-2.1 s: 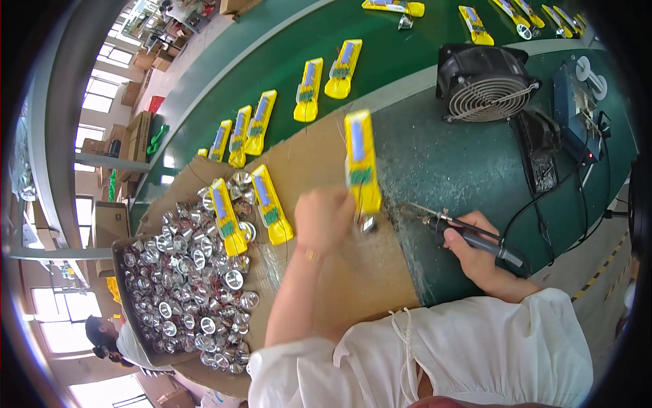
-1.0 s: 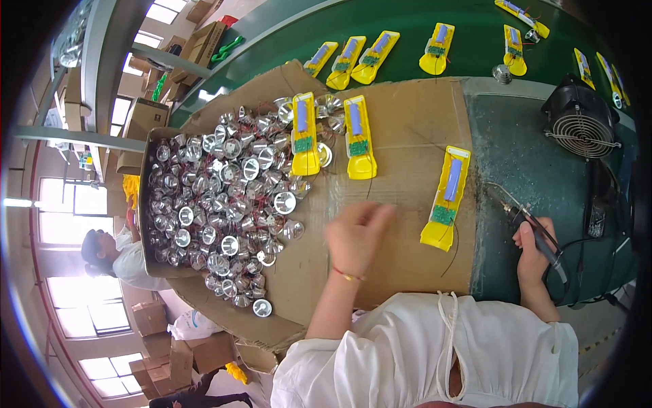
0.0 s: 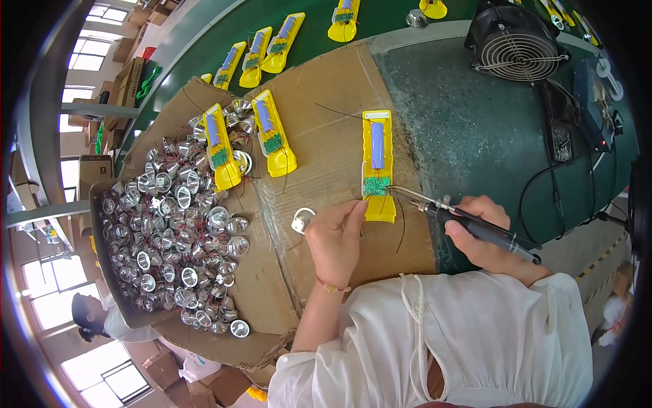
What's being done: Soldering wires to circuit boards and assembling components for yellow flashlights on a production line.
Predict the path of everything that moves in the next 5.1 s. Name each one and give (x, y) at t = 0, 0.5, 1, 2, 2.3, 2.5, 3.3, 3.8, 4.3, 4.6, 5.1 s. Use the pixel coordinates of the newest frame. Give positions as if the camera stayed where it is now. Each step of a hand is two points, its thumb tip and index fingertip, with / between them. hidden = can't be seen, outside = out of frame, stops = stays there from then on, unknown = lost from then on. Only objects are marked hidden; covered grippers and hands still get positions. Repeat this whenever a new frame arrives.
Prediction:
soldering iron with solder feeder: (479, 226) (478, 225) (476, 228) (471, 223) (474, 223) (484, 217) (501, 195) (497, 182) (496, 188) (498, 191) (479, 216)
yellow flashlight body: (378, 165) (378, 165) (378, 165) (378, 165) (378, 165) (378, 167) outside stops
yellow flashlight body: (344, 17) (344, 17) (344, 17) (344, 17) (344, 17) (344, 17) (344, 17) (372, 118) (375, 161) stops
silver reflector cup: hidden hidden hidden hidden hidden (346, 221) (412, 18) stops
silver reflector cup: (304, 220) (304, 220) (304, 220) (304, 220) (304, 220) (304, 220) (304, 220) (304, 220) (304, 220) (330, 210) (339, 214)
left hand: (362, 206)/(358, 204) (363, 206)/(358, 206) (369, 203)/(363, 204) (368, 200)/(362, 205) (368, 200)/(361, 206) (364, 202)/(359, 206) outside (359, 157)/(358, 157) (291, 215)/(299, 231) (338, 198)/(331, 201) (356, 209)/(352, 203)
right hand: (449, 224)/(459, 212) (446, 220)/(456, 211) (442, 224)/(453, 215) (436, 216)/(446, 211) (450, 219)/(460, 210) (458, 213)/(467, 204) (471, 177)/(478, 176) (478, 171)/(482, 171) (475, 173)/(478, 172) (478, 179)/(482, 177) (450, 212)/(458, 202)

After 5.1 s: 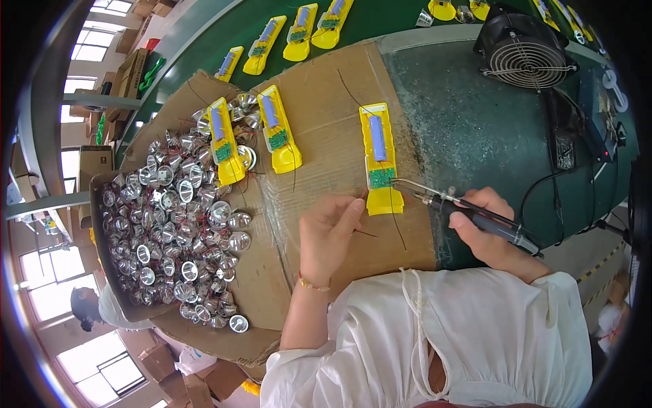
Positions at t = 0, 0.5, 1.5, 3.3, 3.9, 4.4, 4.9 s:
soldering iron with solder feeder: (483, 219) (480, 221) (491, 216) (507, 187) (506, 186) (507, 178) (509, 172)
yellow flashlight body: (380, 159) (380, 159) (380, 159) (407, 45) outside stops
yellow flashlight body: (301, 32) (301, 32) (301, 32) (301, 32) (319, 42) (367, 161) (367, 161)
yellow flashlight body: (332, 21) (332, 21) (332, 21) (332, 21) (354, 48) (319, 123) (319, 123)
silver reflector cup: (343, 210) (353, 215) hidden (412, 104) (415, 12) stops
left hand: (360, 206)/(357, 200) (373, 201)/(369, 203) (358, 206)/(351, 195) (384, 79)/(376, 85) (340, 69)/(338, 67) (293, 205)/(269, 200) (287, 208)/(278, 203)
right hand: (455, 214)/(463, 204) (448, 214)/(460, 208) (464, 209)/(470, 201) (484, 171)/(489, 171) (482, 170)/(486, 171) (487, 164)/(489, 164) (490, 158)/(488, 158)

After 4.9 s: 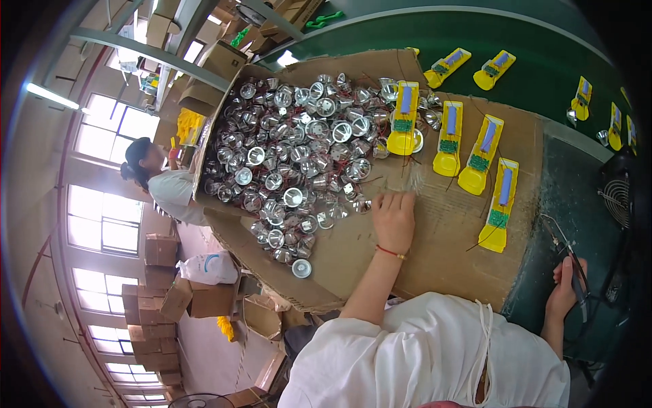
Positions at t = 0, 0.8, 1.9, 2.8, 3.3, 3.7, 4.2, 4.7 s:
soldering iron with solder feeder: (575, 275) (543, 286) (548, 285) (548, 286) (566, 283) (567, 288) (572, 282) (563, 286)
yellow flashlight body: (499, 205) (499, 205) (499, 205) (499, 205) (508, 201) (571, 98) stops
yellow flashlight body: (481, 154) (481, 154) (481, 154) (481, 154) (481, 154) (481, 154) (501, 204) (498, 206)
silver reflector cup: hidden (464, 259) (463, 258) (463, 258) (483, 259) (570, 120) stops
left hand: (413, 200)/(410, 192) (479, 227)/(473, 228) (475, 236)/(472, 232) (481, 226)/(474, 230) (487, 227)/(480, 230) (538, 96)/(533, 74) (505, 196)/(504, 162) (380, 150)/(369, 137)
right hand: (569, 256)/(567, 257) (525, 270)/(532, 268) (533, 268)/(538, 267) (534, 266)/(539, 265) (558, 266)/(560, 267) (559, 263)/(560, 266) (565, 260)/(565, 262) (555, 264)/(557, 265)

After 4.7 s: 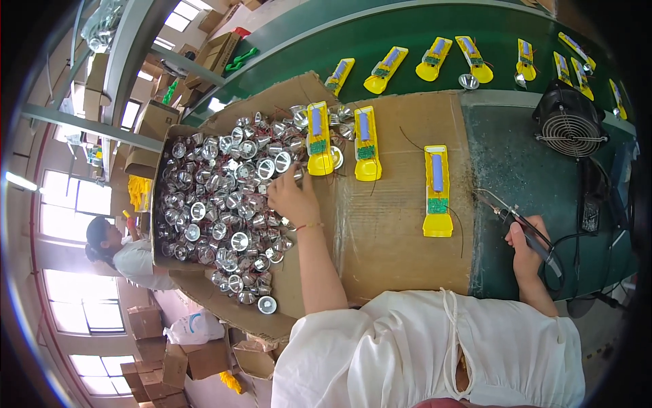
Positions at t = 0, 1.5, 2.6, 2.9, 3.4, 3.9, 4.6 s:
soldering iron with solder feeder: (532, 240) (513, 253) (516, 250) (512, 247) (517, 244) (532, 239) (528, 245)
yellow flashlight body: (437, 191) (437, 191) (437, 191) (437, 191) (437, 191) (426, 195) (430, 60)
yellow flashlight body: (386, 69) (386, 69) (386, 69) (386, 69) (386, 69) (386, 69) (439, 47)
left hand: (309, 174)/(295, 165) (427, 221)/(423, 224) (433, 217)/(427, 220) (431, 215)/(424, 220) (429, 215)/(422, 222) (423, 220)/(418, 223) (447, 47)/(439, 37)
right hand: (515, 223)/(518, 223) (489, 243)/(497, 239) (493, 240)/(499, 237) (484, 235)/(490, 234) (493, 231)/(498, 231) (512, 223)/(517, 225) (503, 228)/(511, 227)

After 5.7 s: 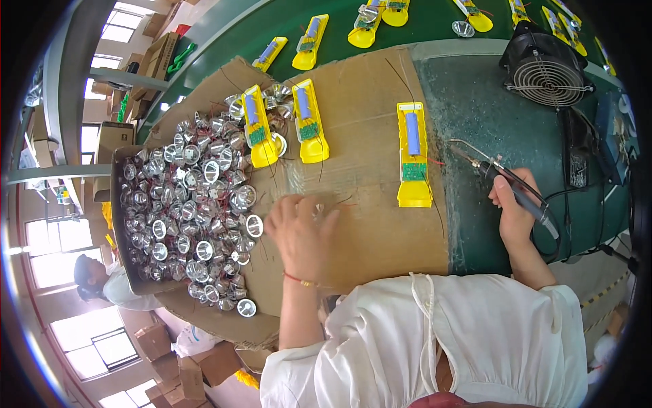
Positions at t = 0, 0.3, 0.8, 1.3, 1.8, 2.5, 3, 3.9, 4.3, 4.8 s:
soldering iron with solder feeder: (520, 197) (520, 219) (501, 226) (500, 224) (504, 223) (504, 225) (501, 224) (502, 224) (500, 227) (497, 220)
silver reflector cup: (317, 211) (348, 218) (398, 223) stops
left hand: (332, 209)/(320, 200) (368, 204)/(365, 202) (404, 192)/(399, 193) (402, 192)/(397, 195) (408, 198)/(398, 191) (407, 195)/(400, 198) (410, 198)/(403, 200) (407, 196)/(402, 198) (408, 195)/(403, 198) (404, 188)/(401, 194)
right hand: (497, 178)/(500, 178) (498, 204)/(504, 200) (472, 213)/(480, 208) (473, 212)/(479, 208) (478, 209)/(485, 205) (476, 212)/(483, 207) (471, 210)/(478, 209) (475, 209)/(480, 206) (469, 215)/(475, 208) (463, 208)/(472, 205)

